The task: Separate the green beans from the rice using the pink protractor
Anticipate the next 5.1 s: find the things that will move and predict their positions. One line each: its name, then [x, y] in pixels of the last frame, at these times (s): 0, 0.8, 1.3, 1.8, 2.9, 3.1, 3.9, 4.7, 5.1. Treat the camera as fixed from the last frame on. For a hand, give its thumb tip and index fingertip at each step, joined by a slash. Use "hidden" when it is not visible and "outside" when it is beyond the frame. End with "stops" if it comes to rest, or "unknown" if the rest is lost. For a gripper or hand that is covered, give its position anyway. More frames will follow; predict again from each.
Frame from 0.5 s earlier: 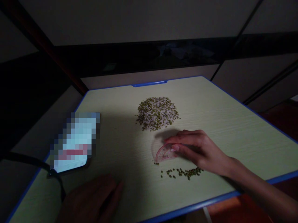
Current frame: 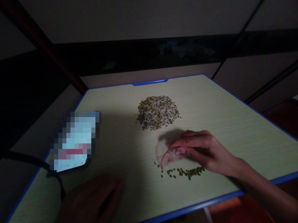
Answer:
pink protractor: [172, 156] [170, 153] [168, 157] [165, 153] [164, 146] [168, 144] [166, 186] [165, 184] [175, 182]
small batch of green beans: [187, 172] [187, 172] [187, 172] [187, 172] [187, 172] [187, 172] hidden [178, 175] [180, 174]
right hand: [179, 150]/[166, 152] [177, 147]/[165, 146] [175, 151]/[163, 151] [172, 149]/[160, 147] [172, 144]/[162, 141] [176, 142]/[167, 138] [181, 184]/[183, 197] [174, 186]/[181, 191] [183, 183]/[191, 188]

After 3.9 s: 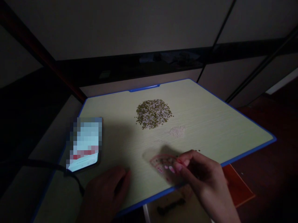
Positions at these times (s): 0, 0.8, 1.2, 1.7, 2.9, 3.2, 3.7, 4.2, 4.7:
pink protractor: [165, 167] [165, 167] [173, 165] [182, 161] [205, 152] [209, 150] [211, 150] [223, 141] [217, 146]
small batch of green beans: hidden [175, 161] [176, 161] [185, 158] [204, 154] [207, 152] stops
left hand: [128, 174]/[125, 182] [129, 174]/[124, 183] [130, 173]/[124, 183] [129, 174]/[124, 182] [133, 169]/[126, 175] [132, 170]/[125, 173] [132, 169]/[126, 174] [126, 172]/[126, 173] unknown
right hand: [176, 163]/[178, 172] [172, 168]/[177, 171] [178, 165]/[185, 168] [189, 160]/[195, 166] [212, 153]/[222, 157] [216, 150]/[227, 155] [218, 151]/[229, 154] [232, 141]/[238, 142] [222, 146]/[232, 147]

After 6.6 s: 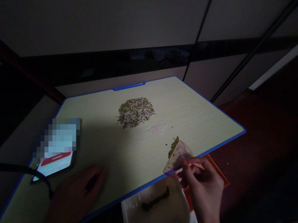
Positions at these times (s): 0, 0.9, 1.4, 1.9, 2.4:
pink protractor: [178, 158] [179, 151] [181, 121] [175, 131] [171, 133]
right hand: [183, 160]/[187, 166] [186, 157]/[188, 144] [187, 118]/[184, 118] [182, 127]/[174, 125] [177, 129]/[170, 128]

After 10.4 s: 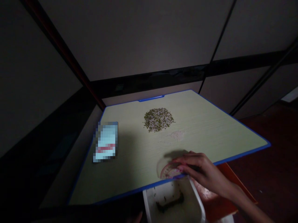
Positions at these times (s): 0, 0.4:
pink protractor: [172, 172] [177, 156]
right hand: [178, 168]/[170, 167] [184, 152]/[184, 156]

